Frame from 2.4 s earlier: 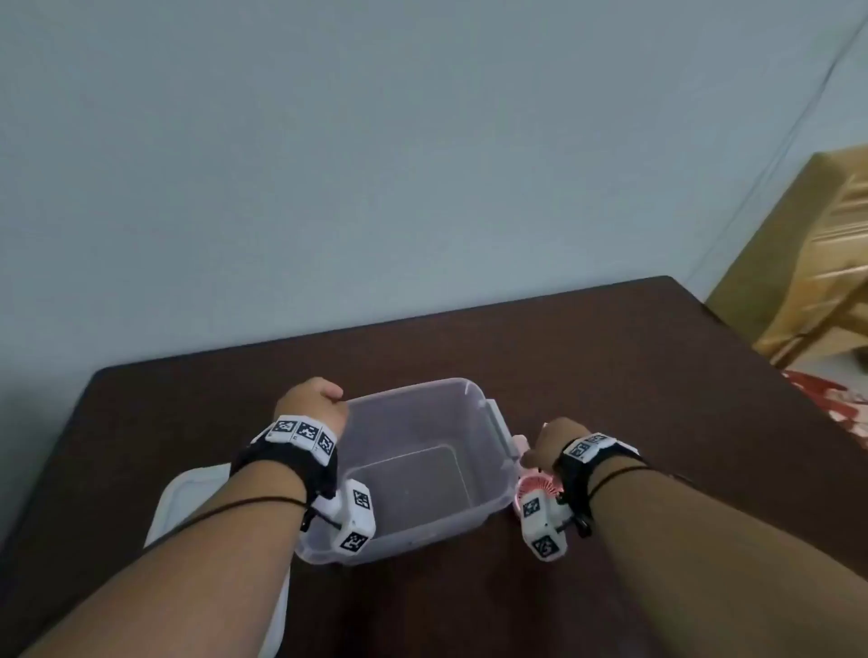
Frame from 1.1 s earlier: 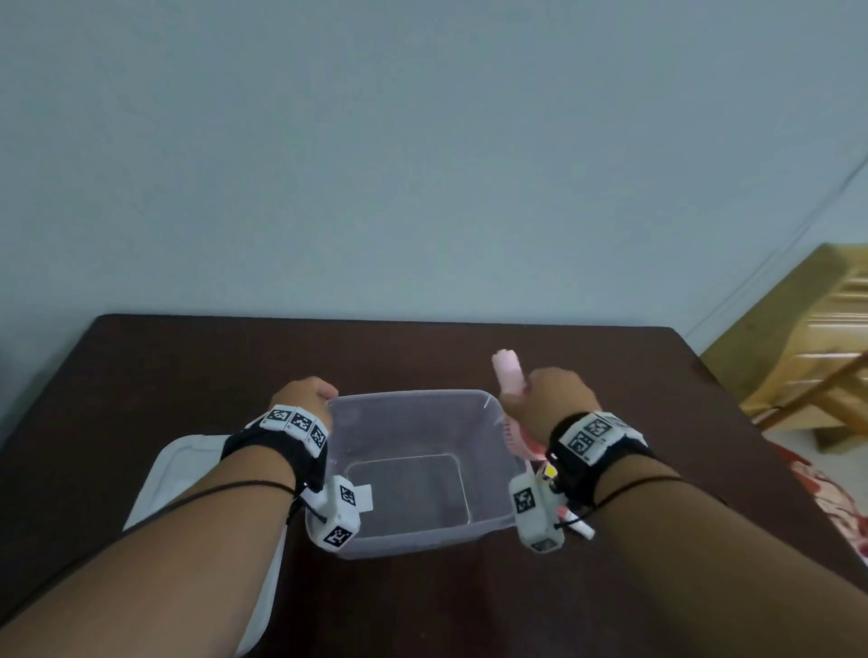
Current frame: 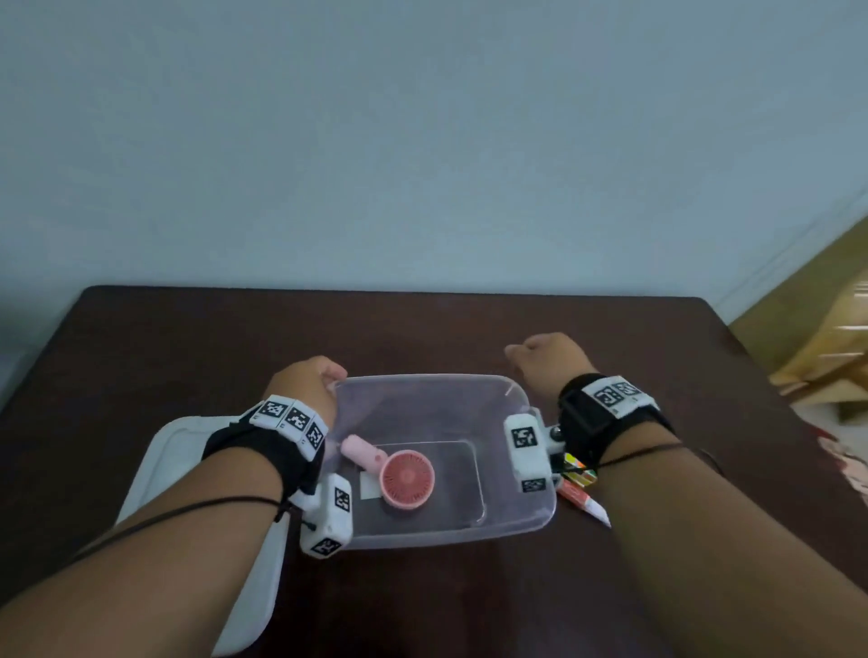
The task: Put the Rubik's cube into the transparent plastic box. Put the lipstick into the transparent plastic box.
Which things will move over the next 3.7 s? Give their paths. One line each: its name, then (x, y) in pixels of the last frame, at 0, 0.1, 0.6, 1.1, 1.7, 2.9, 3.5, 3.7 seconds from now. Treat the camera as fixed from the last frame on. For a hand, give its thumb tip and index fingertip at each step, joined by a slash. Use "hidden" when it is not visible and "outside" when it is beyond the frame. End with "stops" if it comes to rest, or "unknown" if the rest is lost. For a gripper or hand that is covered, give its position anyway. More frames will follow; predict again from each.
Rubik's cube: (579, 471) (579, 471) (590, 468) (534, 341) (374, 437) (391, 430) stops
red and white lipstick tube: (585, 502) (585, 502) (585, 502) (585, 502) hidden (583, 457) (456, 414) (439, 428)
left hand: (326, 392)/(342, 375) (328, 393)/(344, 377) (323, 393)/(341, 380) (324, 399)/(337, 378) (323, 399)/(336, 380) (328, 397)/(340, 378) (339, 414)/(338, 381) (337, 411)/(336, 379)
right hand: (510, 350)/(518, 376) (570, 370)/(575, 388) (568, 445)/(578, 457) (518, 318)/(521, 318) (364, 441)/(378, 429) (578, 473)/(593, 480) (464, 434)/(489, 429) (452, 447)/(464, 433)

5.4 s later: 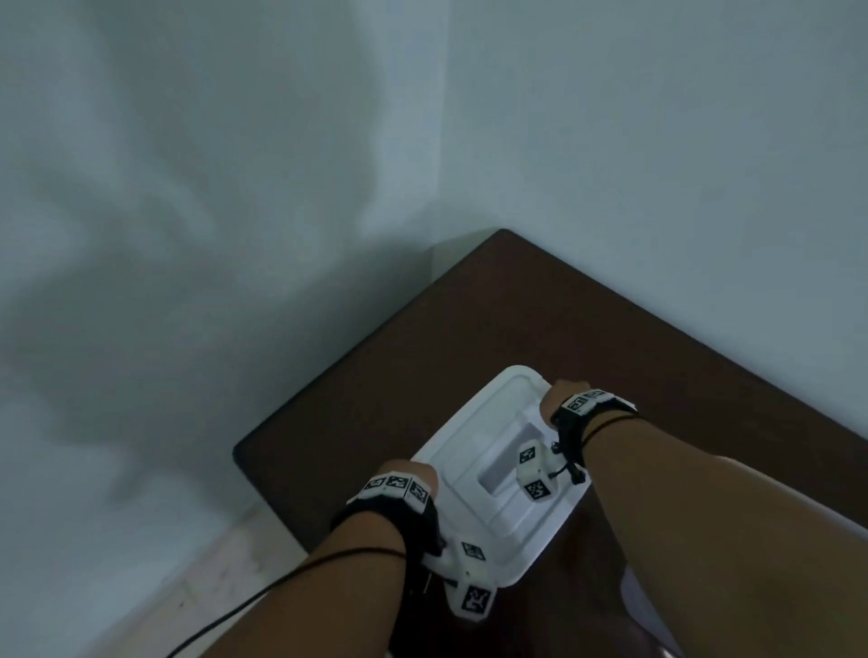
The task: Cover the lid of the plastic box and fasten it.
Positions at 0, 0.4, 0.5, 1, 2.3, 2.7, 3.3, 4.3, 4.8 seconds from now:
white plastic box lid: hidden (503, 421) (527, 394) (817, 510) (742, 544) (732, 540) (740, 540) (731, 543) (742, 549)
transparent plastic box: (678, 583) (678, 583) (678, 583) (678, 583) (678, 583) (678, 583) (682, 600) (674, 602) (683, 607)

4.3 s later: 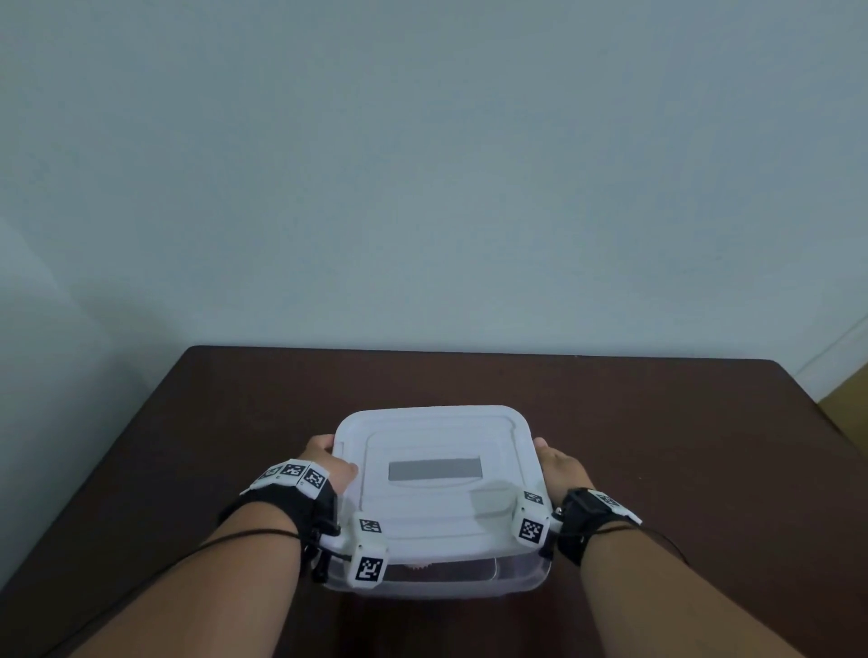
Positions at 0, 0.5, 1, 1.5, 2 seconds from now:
white plastic box lid: (435, 479) (431, 480) (418, 489) (434, 508) (429, 512)
transparent plastic box: (437, 551) (432, 551) (428, 554) (437, 571) (430, 570)
left hand: (348, 470)/(333, 442) (344, 435)/(342, 457) (322, 436)/(312, 437) (356, 473)/(342, 472) (348, 483)/(321, 487)
right hand: (538, 441)/(525, 466) (539, 453)/(538, 484) (534, 480)/(529, 491) (537, 482)/(532, 494) (531, 492)/(525, 494)

